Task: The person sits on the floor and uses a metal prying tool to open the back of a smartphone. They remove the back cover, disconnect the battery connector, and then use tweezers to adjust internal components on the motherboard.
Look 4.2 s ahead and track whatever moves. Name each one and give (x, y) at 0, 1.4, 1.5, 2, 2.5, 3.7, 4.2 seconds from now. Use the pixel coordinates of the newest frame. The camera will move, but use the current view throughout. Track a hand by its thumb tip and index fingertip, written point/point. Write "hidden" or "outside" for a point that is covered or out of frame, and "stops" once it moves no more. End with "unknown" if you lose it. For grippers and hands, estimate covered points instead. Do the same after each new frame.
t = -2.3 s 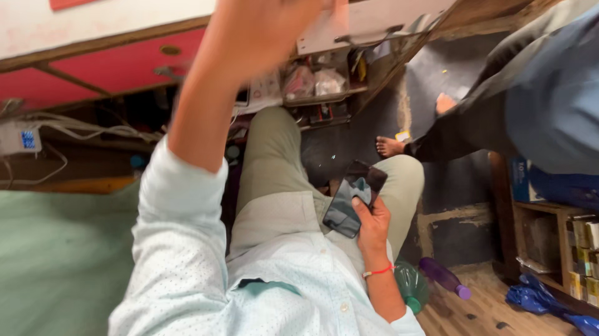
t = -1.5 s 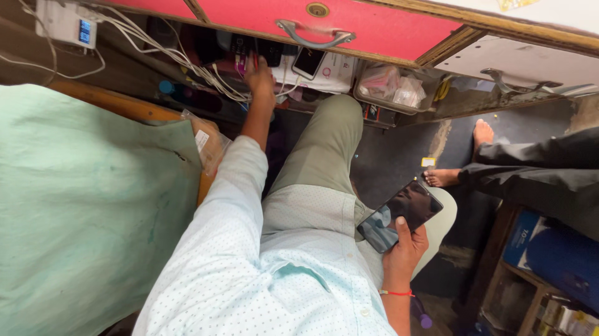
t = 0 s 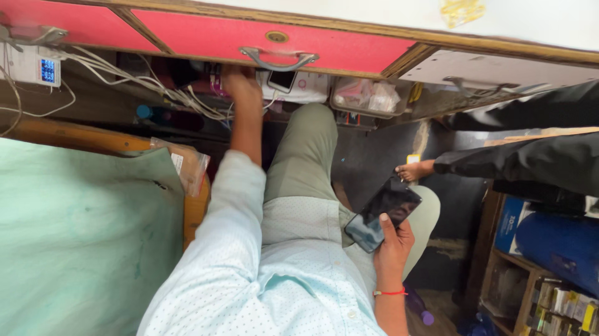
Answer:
black smartphone with exposed battery: (384, 214) (339, 250) (324, 255) (302, 300) (289, 302) (319, 307) (325, 288)
left hand: (216, 35)/(217, 21) (345, 246)/(350, 203) (321, 250)/(338, 204) (280, 296)/(327, 237) (281, 313)/(298, 231) (325, 315)/(326, 245) (332, 300)/(329, 231)
right hand: (384, 212)/(388, 204) (342, 269)/(351, 251) (358, 281)/(356, 262) (337, 251)/(332, 244) (324, 250)/(320, 238) (335, 240)/(327, 229) (339, 241)/(332, 227)

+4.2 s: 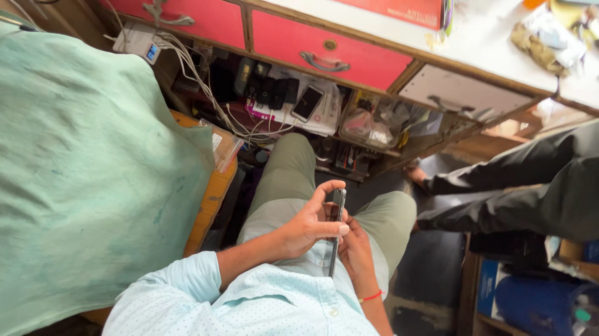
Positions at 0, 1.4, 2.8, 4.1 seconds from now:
black smartphone with exposed battery: (336, 229) (334, 243) stops
thin metal prying blade: hidden (369, 228) (353, 254) (348, 257)
left hand: (343, 232)/(343, 185) (342, 239)/(344, 191) (339, 224)/(336, 204) (342, 231)/(335, 206)
right hand: (343, 219)/(337, 210) (372, 229)/(373, 219) (349, 256)/(352, 251) (344, 260)/(349, 254)

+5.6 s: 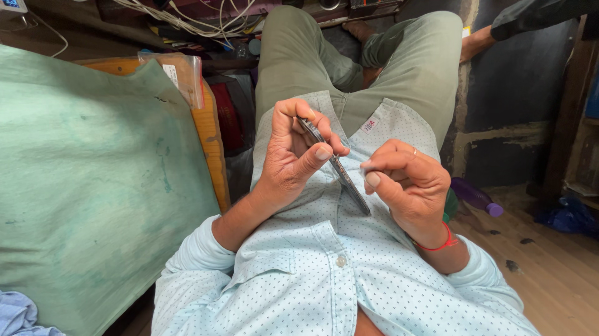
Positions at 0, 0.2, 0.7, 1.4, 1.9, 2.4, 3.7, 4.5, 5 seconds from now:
thin metal prying blade: hidden (368, 170) (365, 174) (365, 171) (350, 164) (360, 172) (369, 178) (367, 180) (357, 171)
right hand: (369, 177)/(367, 168) (365, 175)/(364, 167) (357, 175)/(362, 165) (358, 171)/(360, 164) (363, 169)/(357, 164) (363, 169)/(359, 165) (360, 180)/(365, 172) stops

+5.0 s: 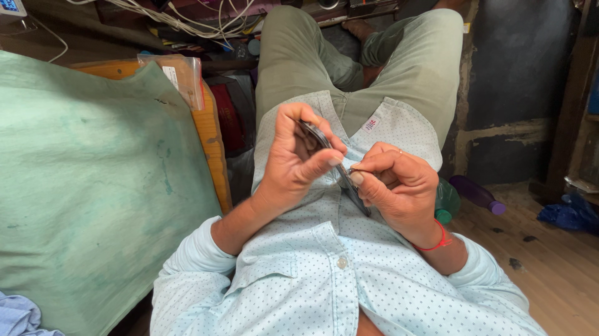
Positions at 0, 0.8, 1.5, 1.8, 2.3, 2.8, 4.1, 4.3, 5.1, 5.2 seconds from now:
black smartphone with exposed battery: (338, 168) (338, 168) (321, 151) (326, 145) (333, 152) (338, 153) (328, 153) (329, 150) (336, 152) (338, 152)
thin metal prying blade: (358, 172) (348, 172) (387, 172) (395, 137) (376, 125) (374, 120) (357, 152) (352, 161) (346, 168) (337, 157)
left hand: (334, 157)/(315, 122) (333, 159)/(315, 122) (282, 102)/(336, 71) (293, 104)/(339, 74) (304, 112)/(353, 85) (319, 110)/(361, 84) (289, 119)/(327, 115) (291, 119)/(327, 115) (302, 127)/(337, 129) (304, 129)/(339, 131)
right hand: (357, 178)/(359, 172) (359, 170)/(353, 170) (393, 159)/(394, 145) (399, 141)/(405, 115) (379, 128)/(385, 119) (373, 129)/(383, 116) (354, 160)/(349, 140) (350, 163)/(346, 156) (356, 169)/(353, 163) (346, 164)/(346, 157)

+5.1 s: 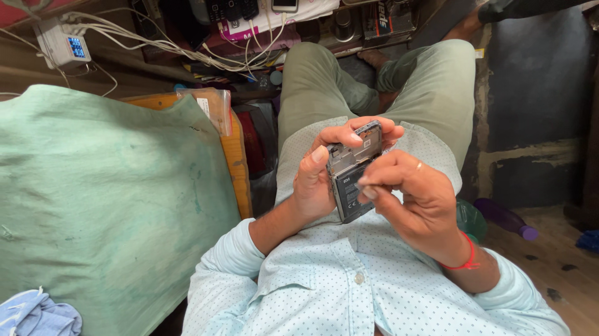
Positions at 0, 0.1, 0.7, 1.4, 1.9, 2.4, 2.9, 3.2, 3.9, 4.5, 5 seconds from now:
black smartphone with exposed battery: (354, 173) (356, 173) (356, 174) (356, 175) (356, 174) (359, 175) (355, 174) (356, 174) (357, 160) (363, 156) (413, 128)
thin metal prying blade: (363, 188) (354, 178) (348, 169) (350, 173) (344, 168) (344, 166) (348, 169) (349, 172) (390, 138) hidden hidden
left hand: (322, 150)/(354, 152) (324, 152)/(356, 154) (327, 148)/(357, 148) (330, 148)/(357, 149) (328, 149)/(357, 151) (330, 148)/(358, 144) (333, 150)/(359, 146) (334, 149)/(362, 148) (320, 110)/(357, 92) (322, 106)/(357, 89) (296, 90)/(316, 84)
right hand: (373, 189)/(369, 183) (363, 184)/(363, 178) (356, 174)/(353, 169) (360, 167)/(350, 171) (353, 172)/(354, 167) (351, 174)/(352, 167) (357, 165)/(347, 165) (357, 168)/(348, 167) (392, 143)/(393, 129) (381, 161)/(380, 171) (426, 140)/(420, 144)

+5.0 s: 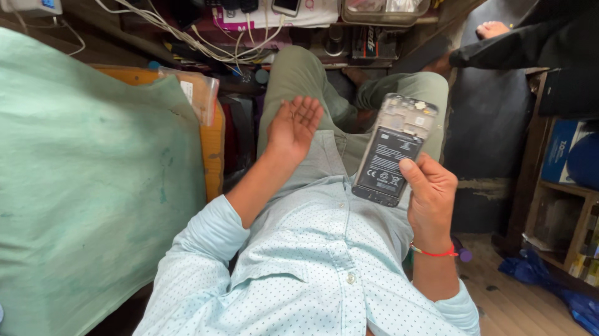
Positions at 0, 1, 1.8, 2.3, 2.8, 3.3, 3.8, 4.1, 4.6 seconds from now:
black smartphone with exposed battery: (394, 150) (405, 131) (333, 129) (319, 122) (318, 123) (308, 114) (306, 114) (303, 111) (332, 126)
small thin metal pin: hidden hidden hidden hidden hidden hidden hidden (318, 9) (391, 84)
left hand: (286, 93)/(307, 92) (188, 77)/(191, 71) (323, 126)/(328, 116) (315, 118)/(320, 102) (315, 120)/(319, 102) (304, 112)/(307, 97) (301, 111)/(306, 98) (302, 104)/(305, 90) (337, 120)/(332, 81)
right hand: (404, 163)/(398, 167) (412, 142)/(409, 144) (344, 137)/(348, 140) outside outside outside outside (315, 5)/(309, 8) (393, 85)/(398, 78)

